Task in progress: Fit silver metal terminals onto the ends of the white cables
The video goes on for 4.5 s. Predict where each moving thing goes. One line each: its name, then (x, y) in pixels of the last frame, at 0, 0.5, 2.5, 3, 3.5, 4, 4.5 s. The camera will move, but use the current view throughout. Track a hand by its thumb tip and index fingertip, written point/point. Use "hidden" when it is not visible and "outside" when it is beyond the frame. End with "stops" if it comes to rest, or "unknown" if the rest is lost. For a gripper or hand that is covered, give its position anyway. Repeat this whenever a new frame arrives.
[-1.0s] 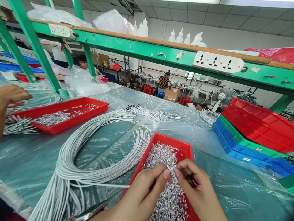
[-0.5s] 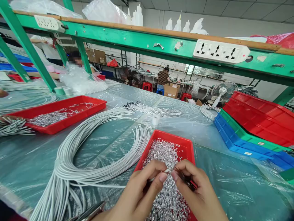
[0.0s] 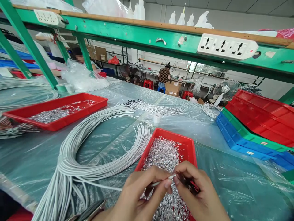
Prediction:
small dark metal snips: (189, 184) (180, 185) hidden hidden (197, 184) (196, 180) (195, 179)
single white cable: (169, 178) (169, 179) hidden (174, 191) (174, 189) (172, 179) (170, 180)
right hand: (171, 180)/(172, 187) (177, 178)/(167, 177) unknown

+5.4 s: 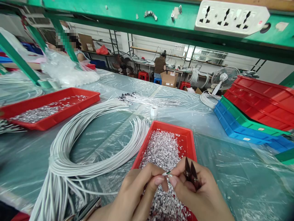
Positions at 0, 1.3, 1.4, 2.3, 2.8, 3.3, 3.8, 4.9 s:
small dark metal snips: (191, 173) (206, 158) (207, 157) (213, 165) (201, 173) (193, 181) (187, 180) (183, 187)
single white cable: hidden hidden hidden (154, 127) (170, 158) (170, 169) (174, 176) (176, 185)
left hand: (155, 175)/(165, 187) (1, 203)/(2, 202) (85, 167)/(85, 165) (154, 131)/(154, 141) (171, 157)/(171, 167) (170, 162)/(167, 187) (173, 175)/(166, 194) (162, 189)/(173, 202)

